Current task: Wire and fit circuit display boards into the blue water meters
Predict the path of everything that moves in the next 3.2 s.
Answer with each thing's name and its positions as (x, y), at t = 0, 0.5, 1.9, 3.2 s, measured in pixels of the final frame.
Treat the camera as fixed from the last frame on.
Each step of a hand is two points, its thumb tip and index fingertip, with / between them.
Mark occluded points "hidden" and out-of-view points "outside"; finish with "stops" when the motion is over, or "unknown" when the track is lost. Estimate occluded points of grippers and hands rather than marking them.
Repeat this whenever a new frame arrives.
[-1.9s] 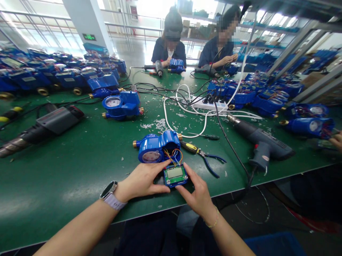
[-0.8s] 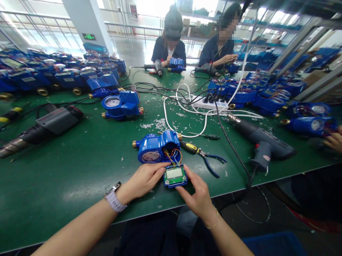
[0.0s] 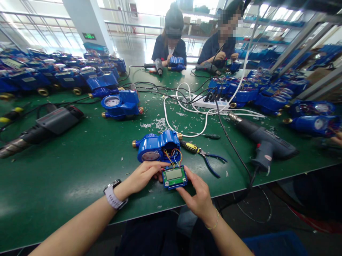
left hand: (163, 165)/(170, 166) (167, 168)/(171, 169) (170, 173)/(173, 172) (168, 174)/(173, 166)

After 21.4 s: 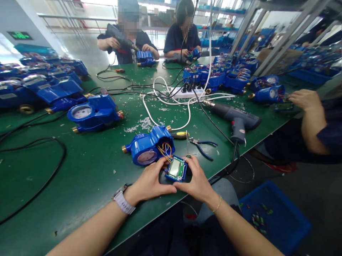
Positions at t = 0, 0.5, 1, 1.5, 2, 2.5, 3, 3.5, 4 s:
green LCD circuit board in blue holder: (176, 169) (175, 170) (175, 171) (173, 179) (171, 180) (166, 182) stops
screwdriver with dark green handle: (188, 154) (187, 155) (186, 155) (184, 161) (187, 165) (201, 187) (195, 203) (189, 202) (189, 200)
left hand: (177, 189)/(171, 158) (176, 185)/(172, 156) (173, 180)/(173, 157) (176, 204)/(176, 163) (175, 197)/(177, 167) (170, 201)/(173, 168) (168, 207)/(171, 163) (167, 203)/(172, 166) (169, 205)/(174, 170)
right hand: (172, 183)/(180, 160) (171, 185)/(179, 161) (172, 186)/(178, 161) (173, 201)/(175, 166) (177, 191)/(177, 167) (205, 196)/(196, 178) (204, 211)/(189, 204) (203, 211)/(184, 204) (206, 204)/(186, 202)

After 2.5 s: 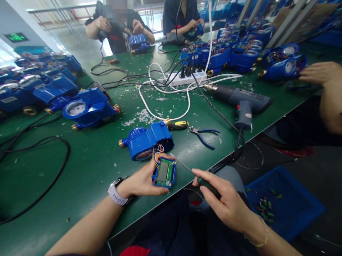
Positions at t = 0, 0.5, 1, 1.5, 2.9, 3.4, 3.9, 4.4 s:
screwdriver with dark green handle: (198, 178) (192, 194) (185, 193) (186, 191) (182, 195) (182, 197) (182, 200) (183, 197)
left hand: (168, 191)/(171, 159) (166, 197)/(169, 155) (165, 193)/(169, 157) (166, 196)/(171, 161) stops
right hand: (203, 186)/(192, 169) (202, 201)/(185, 195) (200, 202)/(181, 195) (203, 195)/(182, 193) (194, 200)/(178, 194) (192, 202)/(178, 197) stops

